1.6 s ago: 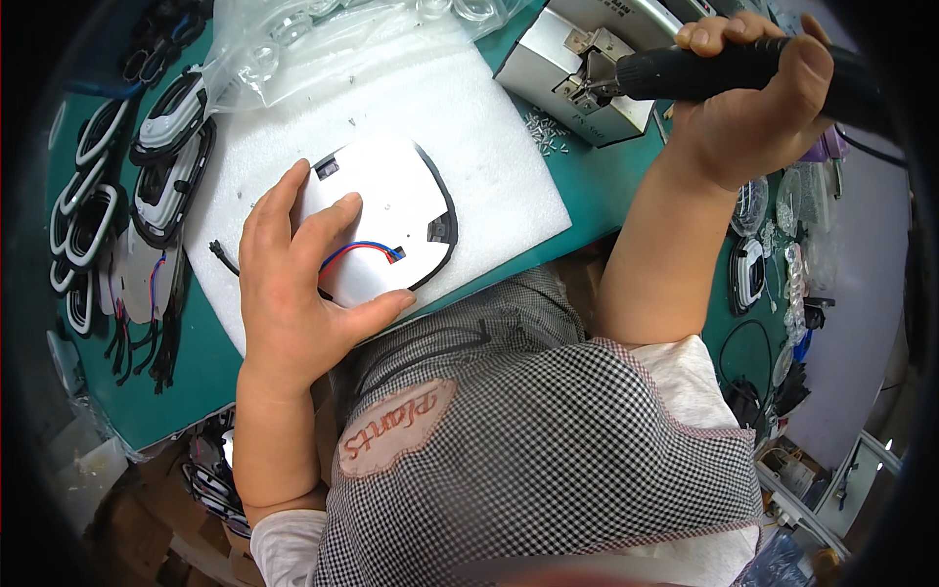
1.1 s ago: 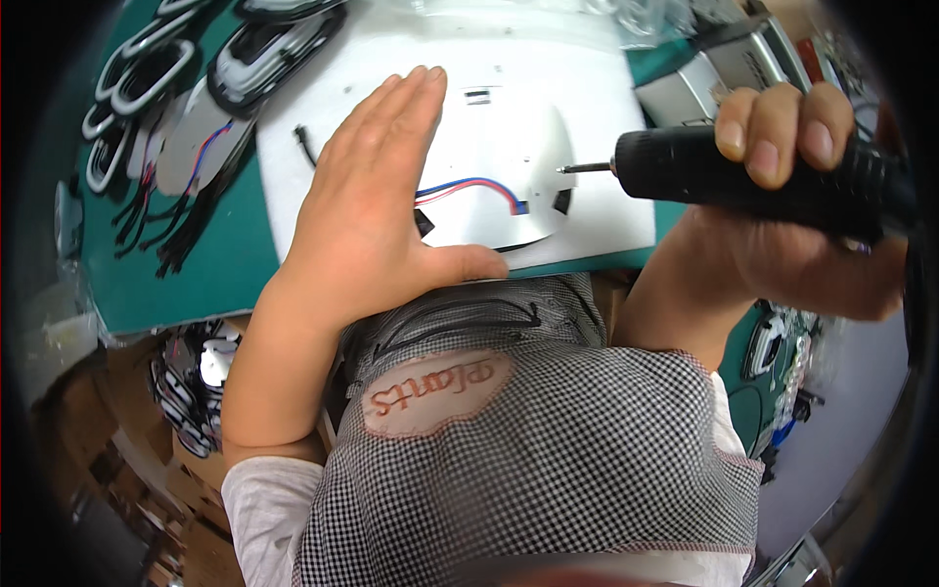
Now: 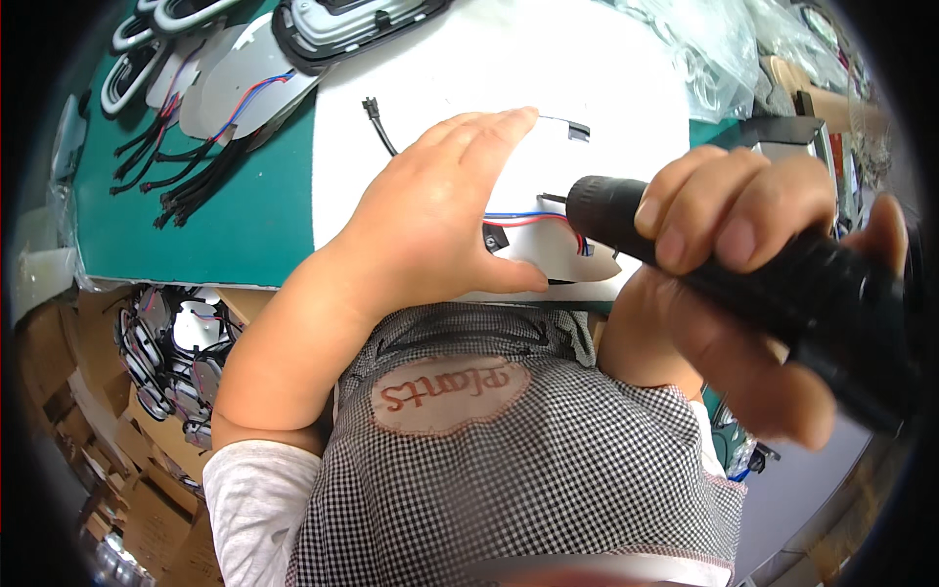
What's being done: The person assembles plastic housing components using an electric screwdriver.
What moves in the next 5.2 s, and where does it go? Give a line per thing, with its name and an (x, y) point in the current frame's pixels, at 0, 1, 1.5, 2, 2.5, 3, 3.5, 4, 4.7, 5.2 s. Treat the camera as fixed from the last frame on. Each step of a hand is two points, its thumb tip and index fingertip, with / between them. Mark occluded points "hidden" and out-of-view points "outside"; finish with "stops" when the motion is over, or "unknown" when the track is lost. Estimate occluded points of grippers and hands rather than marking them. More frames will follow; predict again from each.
black electric screwdriver: (734, 267) (747, 242) (731, 273) (736, 248) (745, 257) (752, 273) (751, 264) (762, 255) (736, 248) (771, 211)
left hand: (521, 266)/(532, 109) (534, 260)/(537, 110) (539, 257)/(535, 122) (532, 274)/(539, 116) (534, 280)/(540, 115) (526, 267)/(541, 117) (525, 274)/(541, 113) (514, 274)/(536, 119) (505, 287)/(533, 122) (522, 272)/(531, 111)

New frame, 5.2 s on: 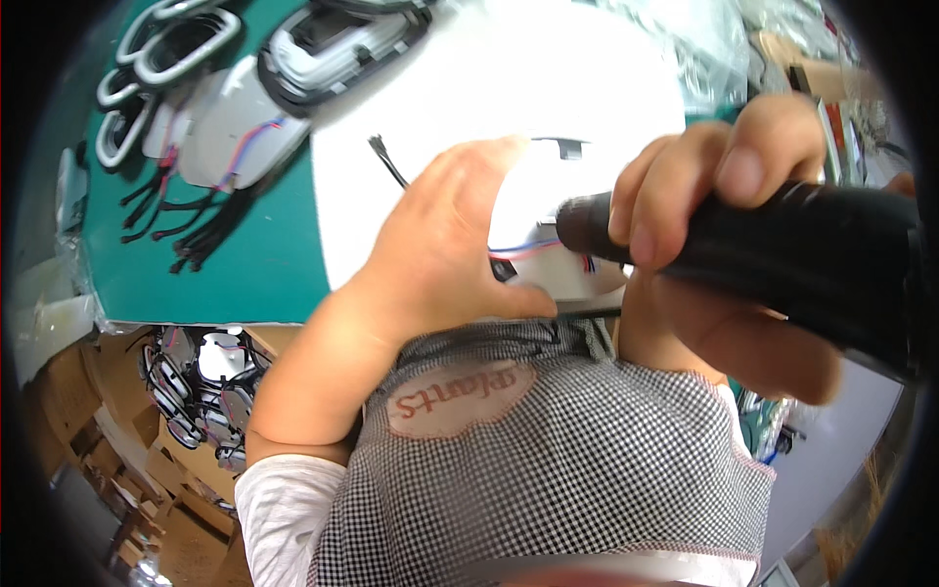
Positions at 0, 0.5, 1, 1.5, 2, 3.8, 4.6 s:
black electric screwdriver: (741, 247) (753, 267) (731, 229) (787, 249) (799, 219) (685, 152) (712, 164)
silver plate with red and blue wires: (540, 213) (540, 229) (531, 222) (556, 228) (171, 246) hidden hidden
black and white plastic housing: (543, 217) (548, 224) (552, 230) (557, 235) (173, 238) hidden hidden
black and white plastic housing: hidden outside outside outside hidden outside (336, 6)
left hand: (529, 296)/(520, 145) (542, 299)/(522, 157) (535, 294)/(513, 153) (537, 289)/(515, 150) (299, 335)/(117, 267) (367, 2)/outside (326, 68)/(286, 47)
right hand: (755, 477)/(777, 218) (686, 362)/(712, 179) (633, 336)/(656, 169) (792, 331)/(778, 148) (871, 270)/(868, 170) (734, 142)/(711, 78) (769, 160)/(737, 90)

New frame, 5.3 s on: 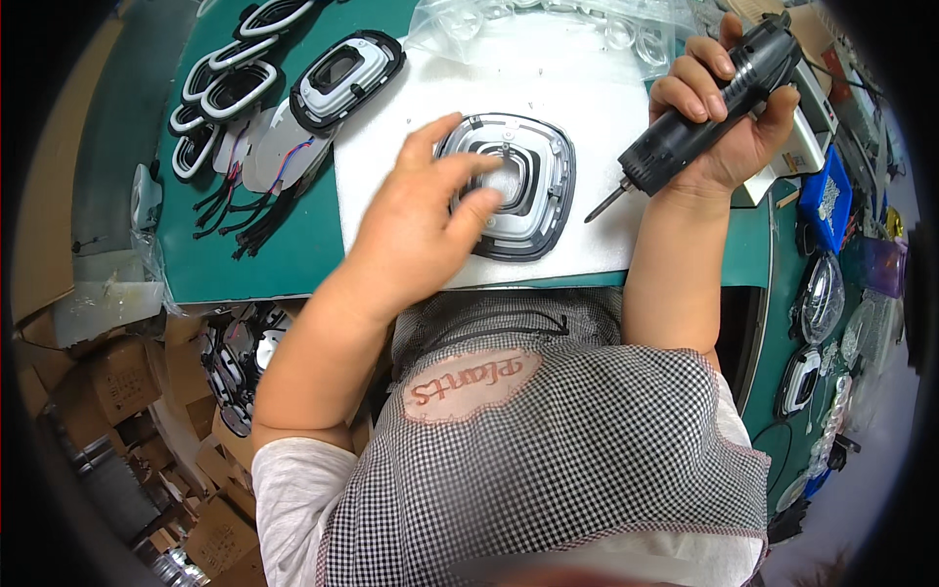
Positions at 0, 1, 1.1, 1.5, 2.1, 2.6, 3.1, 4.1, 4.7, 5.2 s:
black electric screwdriver: (707, 109) (710, 115) (709, 114) (704, 113) (696, 106) (690, 101) (681, 107) (672, 110) (669, 118) (685, 96)
black and white plastic housing: (502, 185) (519, 181) (519, 181) (519, 181) (519, 181) (519, 181) (519, 181) (520, 184) stops
clear plastic lens: hidden hidden hidden hidden hidden (498, 157) (517, 178) stops
left hand: (490, 198)/(488, 167) (534, 108)/(519, 83) (529, 79)/(515, 57) (498, 23)/(477, 3) (516, 2)/outside (504, 148)/(497, 140) (508, 168)/(497, 163) (508, 212)/(516, 179) (519, 249)/(523, 187) (513, 273)/(532, 193)
right hand: (800, 119)/(722, 18) (804, 138)/(726, 19) (802, 133)/(723, 16) (795, 112)/(719, 17) (784, 99)/(707, 12) (771, 86)/(710, 12) (770, 79)/(710, 14) (767, 77)/(701, 12) (764, 80)/(697, 16) (764, 93)/(690, 17)

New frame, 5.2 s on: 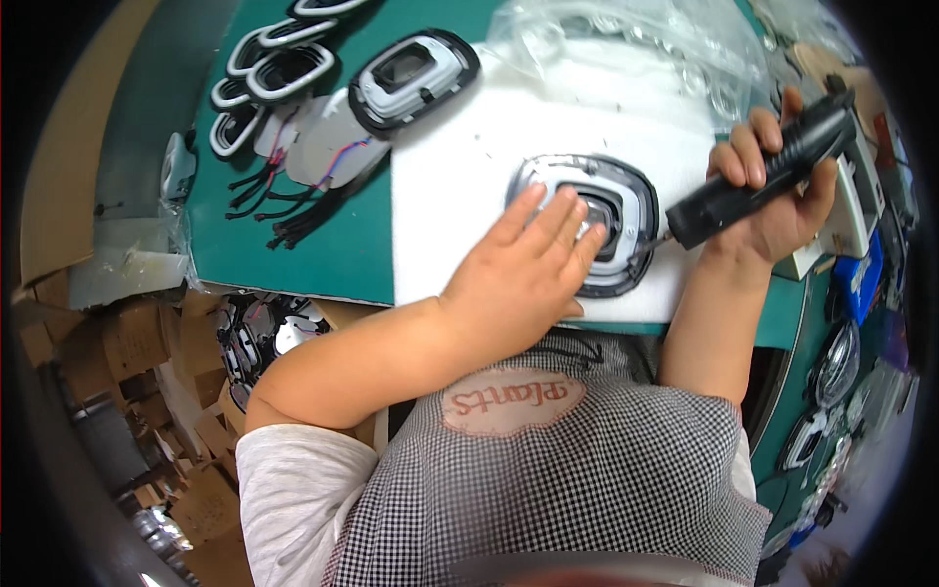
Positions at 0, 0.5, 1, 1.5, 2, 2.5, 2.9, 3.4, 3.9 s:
black electric screwdriver: (763, 169) (762, 168) (757, 170) (748, 168) (744, 180) (738, 189) (727, 184) (760, 176) (758, 163)
small black plastic ring: hidden hidden outside (592, 217) (598, 226) (599, 220) (588, 216) stops
left hand: (563, 309)/(596, 234) outside outside (555, 240)/(561, 229) (567, 233)/(571, 222) (562, 233)/(565, 228) (561, 233)/(562, 224) (487, 184)/(490, 138) (362, 171)/(315, 111)
right hand: (835, 184)/(781, 88) (828, 178)/(778, 81) (828, 180)/(770, 81) (825, 159)/(772, 80) (829, 156)/(784, 90) (832, 163)/(786, 95) (831, 164)/(782, 92) (833, 174)/(778, 90) (827, 164)/(777, 87)

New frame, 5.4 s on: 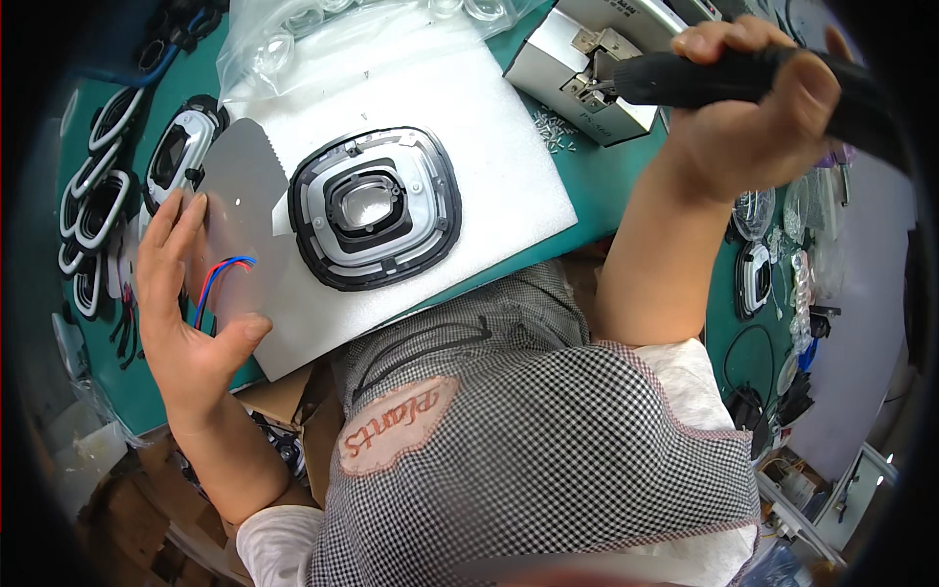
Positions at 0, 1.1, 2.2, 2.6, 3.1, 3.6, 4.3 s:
black electric screwdriver: (748, 84) (665, 103) (547, 90) (494, 95) (523, 85) (764, 83) (592, 110)
silver plate with red and blue wires: (239, 220) (289, 237) (370, 209) (372, 209) (381, 202) (378, 205) (367, 208)
left hand: (268, 317)/(194, 202) (309, 311)/(266, 223) (381, 287)/(365, 199) (381, 284)/(367, 198) (390, 278)/(375, 196) (387, 286)/(364, 202) (390, 297)/(303, 147)
right hand: (817, 75)/(799, 20) (862, 177)/(724, 34) (815, 151)/outside (770, 176)/(484, 5) (762, 200)/outside unknown

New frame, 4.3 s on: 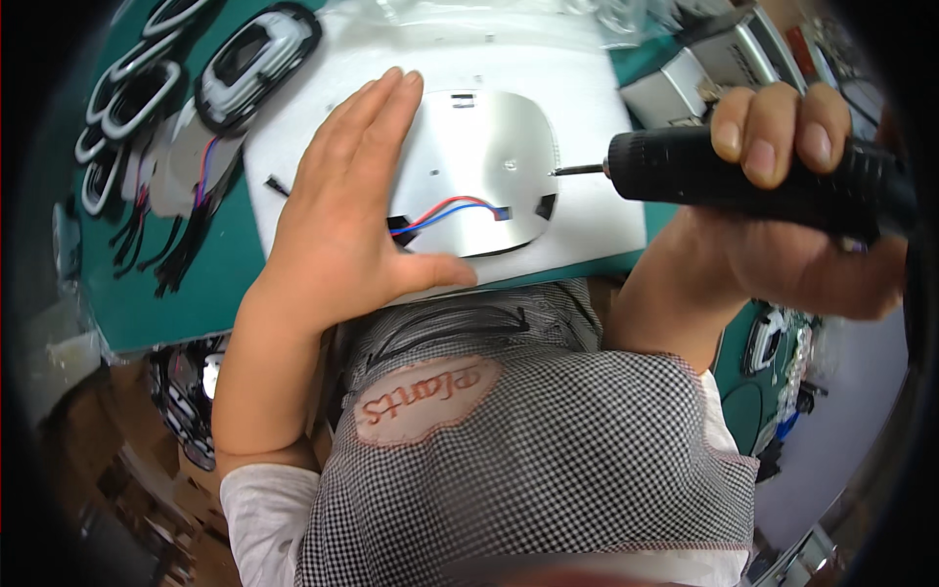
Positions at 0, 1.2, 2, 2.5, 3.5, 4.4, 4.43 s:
black electric screwdriver: (748, 173) (424, 163) (509, 89) (767, 113) (668, 63) (656, 62) (658, 64)
black and white plastic housing: (472, 176) (464, 180) (464, 180) (184, 211) hidden hidden hidden
silver plate with red and blue wires: (472, 172) (454, 178) (454, 178) (165, 228) hidden hidden hidden
black and white plastic housing: hidden hidden hidden hidden (142, 40) (178, 11) (179, 8)
left hand: (460, 270)/(422, 84) (445, 244)/(416, 88) (448, 238)/(416, 84) (254, 297)/(110, 246) (139, 372)/(139, 361) (167, 37)/(167, 23) (164, 34)/(162, 22)

